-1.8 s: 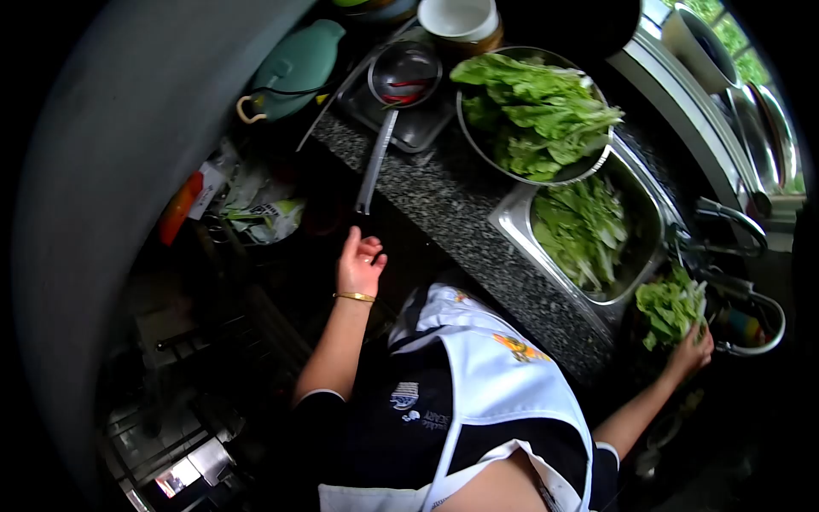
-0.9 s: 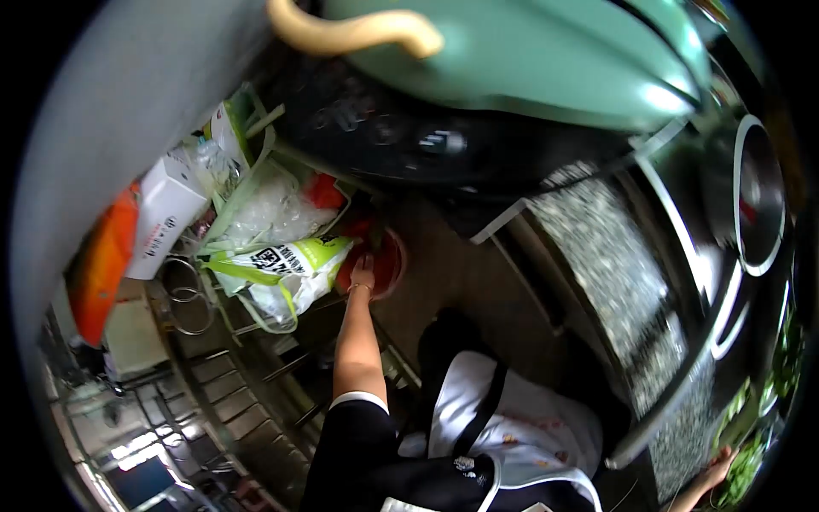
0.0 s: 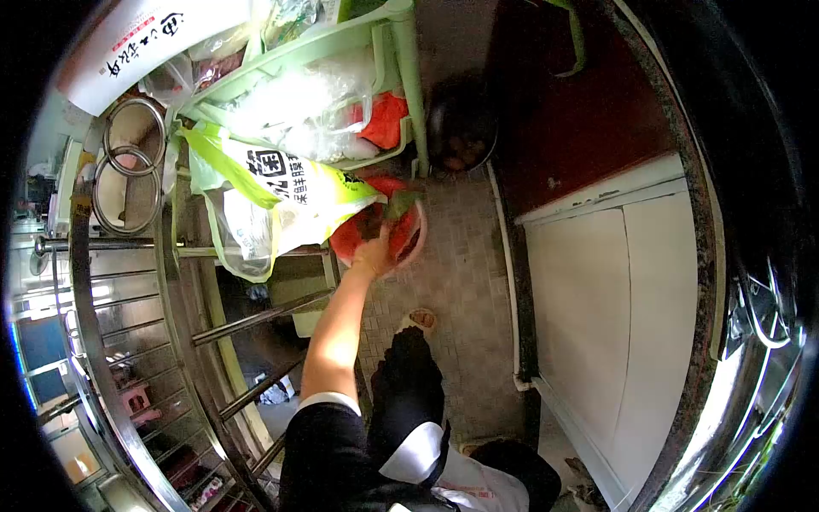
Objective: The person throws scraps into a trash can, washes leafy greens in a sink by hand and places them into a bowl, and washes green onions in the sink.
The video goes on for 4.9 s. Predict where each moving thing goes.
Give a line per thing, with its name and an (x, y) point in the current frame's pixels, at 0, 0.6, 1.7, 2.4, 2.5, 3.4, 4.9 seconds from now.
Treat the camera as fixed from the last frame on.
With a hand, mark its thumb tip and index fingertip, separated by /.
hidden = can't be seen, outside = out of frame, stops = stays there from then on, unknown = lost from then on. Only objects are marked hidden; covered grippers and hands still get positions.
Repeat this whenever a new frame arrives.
left hand: (399, 259)/(383, 222) (408, 312)/(414, 290) (501, 494)/(496, 454) unknown
right hand: (662, 500)/(656, 495) (674, 481)/(668, 477) outside unknown

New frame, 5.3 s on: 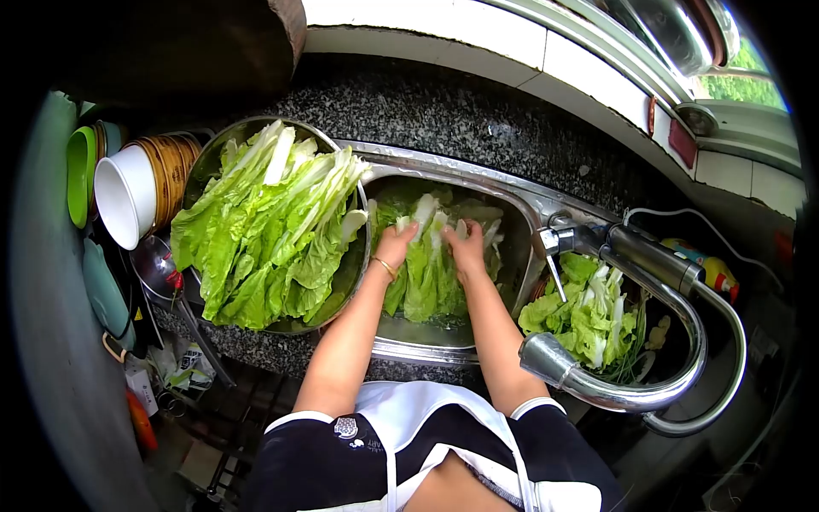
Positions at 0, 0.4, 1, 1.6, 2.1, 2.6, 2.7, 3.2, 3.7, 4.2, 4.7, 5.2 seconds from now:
large bunch of white-stemmed greens: (429, 262) (421, 261) (423, 266) (429, 271) (472, 357) (446, 289) (450, 280) (451, 294) (443, 285) (442, 284) (437, 281) (429, 273)
left hand: (417, 225)/(414, 224) (386, 218)/(379, 215) (410, 211)/(397, 195) (401, 233)/(399, 224) (471, 367)/(486, 320) (436, 241)/(438, 229) (439, 223)/(440, 211) (436, 273)/(422, 267) (437, 233)/(434, 219) (434, 231)/(434, 227) (432, 230)/(428, 221) (432, 233)/(431, 220)
right hand: (439, 229)/(457, 218) (437, 229)/(441, 221) (415, 239)/(424, 225) (451, 248)/(460, 233) (461, 362)/(485, 316) (440, 259)/(449, 239) (458, 245)/(469, 230) (461, 270)/(461, 246) (442, 256)/(447, 246) (452, 241)/(463, 237) (465, 252)/(469, 241) (433, 231)/(444, 224)

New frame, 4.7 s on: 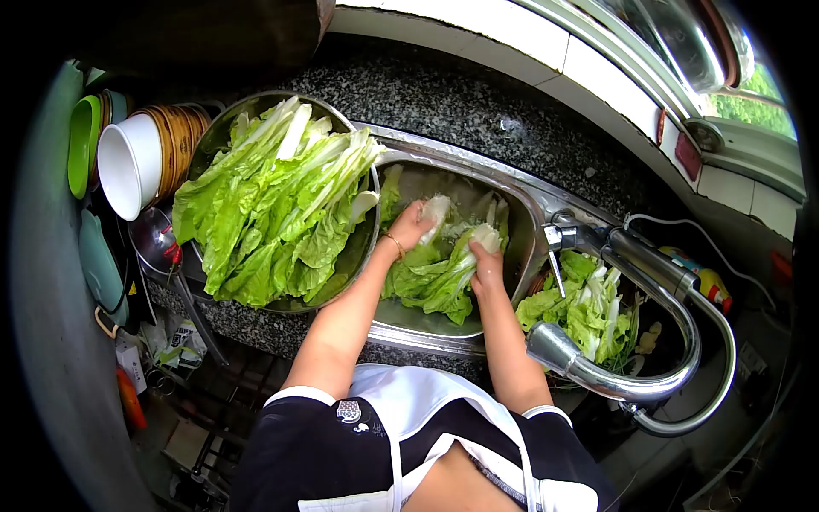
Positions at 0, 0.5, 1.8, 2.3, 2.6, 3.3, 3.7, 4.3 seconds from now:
large bunch of white-stemmed greens: (438, 269) (430, 261) (462, 429) (446, 375) (399, 459) (236, 196) (258, 187) (258, 187)
small bunch of white-stemmed greens: hidden hidden hidden hidden hidden (398, 364) (398, 364) (447, 280)
left hand: (436, 218)/(433, 209) (435, 221)/(435, 208) (440, 443)/(455, 450) (442, 401)/(425, 345) (422, 435)/(378, 461) (264, 231)/(225, 179) (256, 221)/(211, 172) (429, 255)/(432, 248)
right hand: (467, 242)/(472, 232) (437, 219)/(448, 214) (467, 445)/(488, 417) (449, 387)/(465, 383) outside (309, 267)/(345, 200) (449, 276)/(450, 262) (465, 241)/(478, 232)

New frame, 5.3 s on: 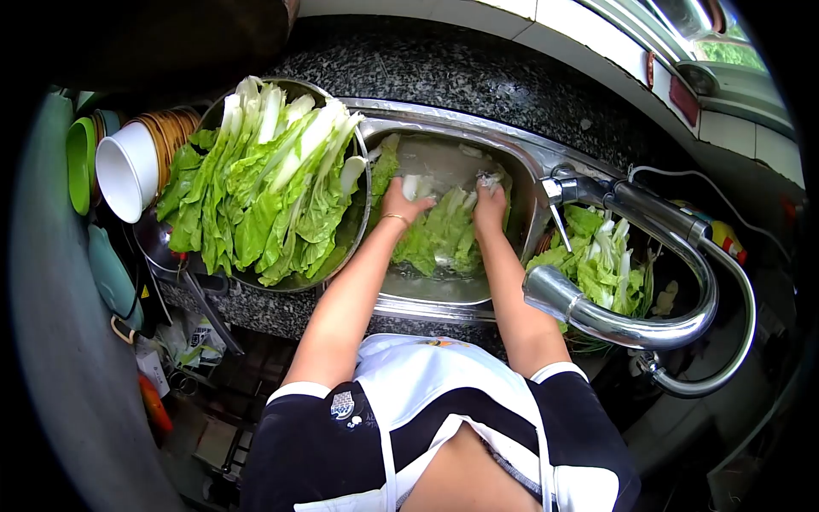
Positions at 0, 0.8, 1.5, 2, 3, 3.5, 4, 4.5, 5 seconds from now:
small bunch of white-stemmed greens: (442, 230) (448, 236) (400, 241) (380, 247) (419, 255) (394, 240) (430, 262) (433, 257) (443, 257)
left hand: (420, 195)/(407, 180) (456, 230)/(440, 208) (415, 220)/(415, 217) (399, 222)/(396, 231) (437, 263)/(432, 260) (390, 209)/(381, 196) (433, 258)/(434, 240) (415, 202)/(406, 192) (418, 210)/(410, 205)
right hand: (478, 184)/(486, 181) (480, 199)/(471, 192) (506, 183)/(505, 173) (464, 237)/(463, 231) (455, 190)/(459, 192) (406, 233)/(397, 219) (429, 203)/(426, 198) (435, 210)/(431, 207) (458, 201)/(461, 194)

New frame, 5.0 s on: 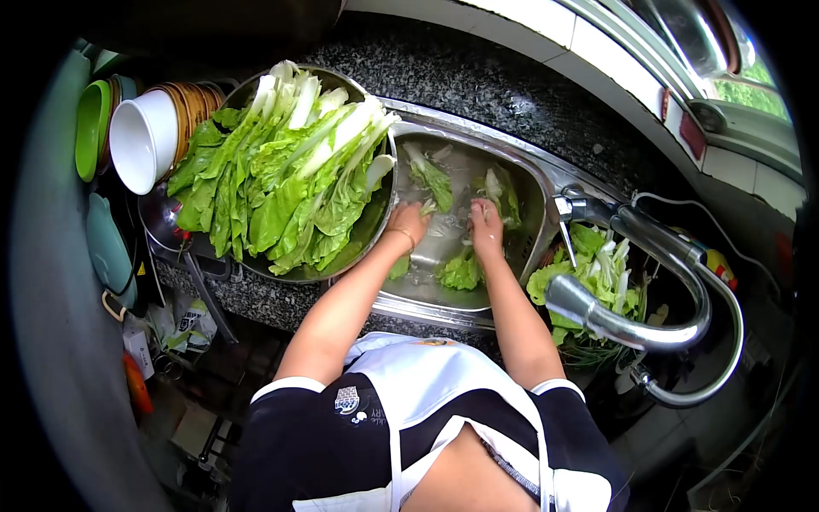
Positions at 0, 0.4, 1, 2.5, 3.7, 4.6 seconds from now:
steel bowl of leafy greens: (297, 173) (297, 173) (297, 173) (297, 173) (294, 179) (324, 207)
small bunch of white-stemmed greens: (454, 262) (452, 280) (442, 250) (302, 236) hidden hidden
left hand: (430, 215)/(422, 209) (448, 295)/(452, 254) (400, 319)/(389, 288) (287, 267)/(253, 203) (195, 176)/(187, 157) (238, 210)/(257, 204)
right hand: (469, 209)/(472, 203) (429, 290)/(443, 242) (430, 240)/(436, 231) (334, 237)/(387, 188) (348, 240)/(392, 204) (350, 236)/(412, 195)

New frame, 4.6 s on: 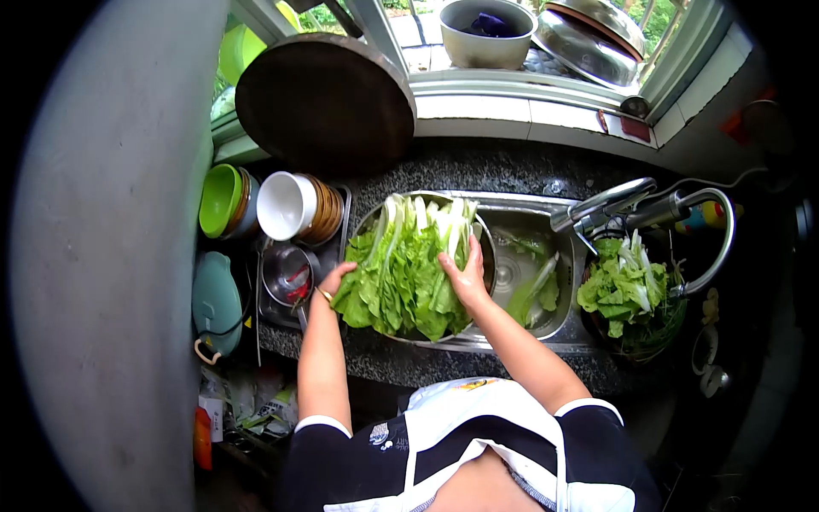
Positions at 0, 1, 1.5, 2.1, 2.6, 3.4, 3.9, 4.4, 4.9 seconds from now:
steel bowl of leafy greens: (416, 266) (430, 263) (429, 265) (393, 256) stops
handful of green leaves: (623, 282) (623, 282) (623, 282) (623, 282) (623, 282) (623, 282) (626, 277) (594, 283) (496, 283)
handful of green leaves: hidden hidden hidden hidden hidden hidden hidden (632, 291) (618, 277)
left hand: (354, 266)/(367, 266) (404, 309)/(387, 251) (414, 310)/(400, 250) (335, 249)/(328, 248) (355, 280)/(342, 266) (571, 321)/(570, 301) (628, 312)/(645, 268) (569, 290)/(589, 269) (512, 319)/(512, 285)
right hand: (440, 258)/(474, 236) (459, 280)/(463, 244) (441, 278)/(459, 245) (397, 246)/(440, 223) (428, 262)/(453, 231) (615, 306)/(640, 260) (647, 329)/(658, 312) (640, 332)/(647, 322) (611, 296)/(625, 268)

